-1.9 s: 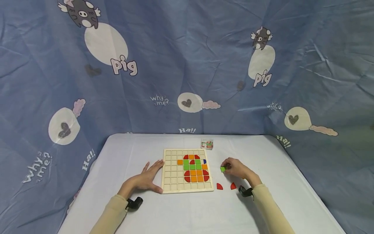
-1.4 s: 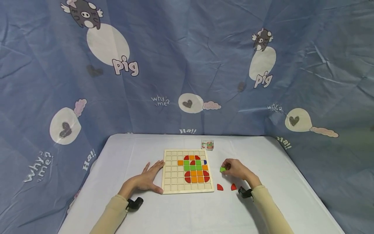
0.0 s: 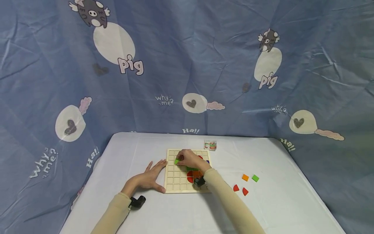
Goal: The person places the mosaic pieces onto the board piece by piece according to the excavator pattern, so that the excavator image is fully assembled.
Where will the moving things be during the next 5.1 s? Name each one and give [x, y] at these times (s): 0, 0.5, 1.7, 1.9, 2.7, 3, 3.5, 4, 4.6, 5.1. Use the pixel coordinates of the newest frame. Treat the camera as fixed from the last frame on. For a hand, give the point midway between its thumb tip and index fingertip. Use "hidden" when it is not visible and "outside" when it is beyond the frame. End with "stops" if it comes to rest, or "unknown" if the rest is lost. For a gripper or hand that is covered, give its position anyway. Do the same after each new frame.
red quarter-circle tile: [245, 192] [245, 192] [245, 192] [246, 192] [248, 187] [251, 187] [251, 189] [250, 189] [233, 178] [188, 164]
right hand: [173, 162] [173, 164] [236, 176] [240, 184] [242, 189] [244, 188] [244, 189] [246, 189] [229, 178] [185, 163]

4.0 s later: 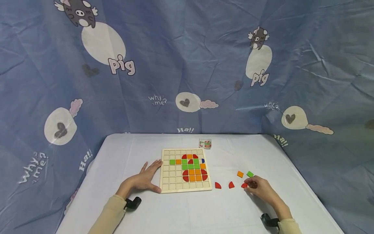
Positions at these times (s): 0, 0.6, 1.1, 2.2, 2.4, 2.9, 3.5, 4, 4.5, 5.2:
red quarter-circle tile: [244, 186] [228, 175] [183, 163] [166, 163] stops
green square tile: [250, 174] [250, 174] [250, 174] [250, 174] [250, 174] [250, 174] [250, 174] [250, 174] [249, 174] [191, 165]
right hand: [241, 186] [224, 176] [180, 163] [163, 162] [163, 162] [164, 161] [214, 165] [245, 175] [245, 175] [188, 166]

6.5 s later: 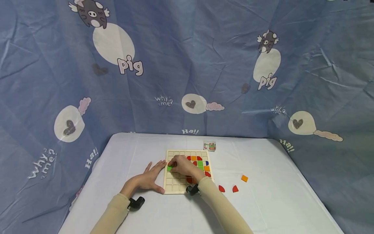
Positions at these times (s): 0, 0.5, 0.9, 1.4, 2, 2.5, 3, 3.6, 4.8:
orange square tile: [244, 178] [244, 178] [244, 178] [245, 178] [245, 178] [235, 174] [194, 172] [169, 175] [170, 174]
right hand: [165, 169] [165, 168] [173, 166] [217, 172] [241, 179] [232, 175] [191, 173] [166, 175] [185, 175]

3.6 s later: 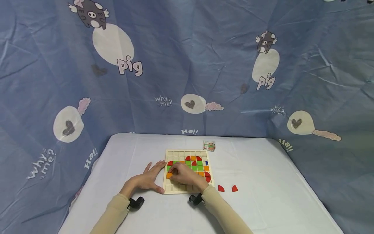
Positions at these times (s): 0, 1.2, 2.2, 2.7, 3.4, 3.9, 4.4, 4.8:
red quarter-circle tile: [221, 189] hidden [222, 185] [223, 183] stops
right hand: [166, 176] [185, 175] [219, 186] [220, 176] [218, 183] stops

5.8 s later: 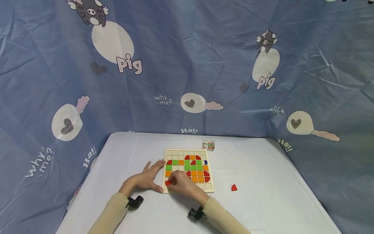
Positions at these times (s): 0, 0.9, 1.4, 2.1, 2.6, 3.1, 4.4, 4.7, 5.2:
red quarter-circle tile: [234, 188] [234, 188] [234, 188] [233, 187] [233, 186] hidden [226, 180] [206, 178] [178, 179]
right hand: [164, 184] [164, 180] [165, 180] [215, 185] [228, 186] [228, 180] [220, 181] [201, 179] [173, 181]

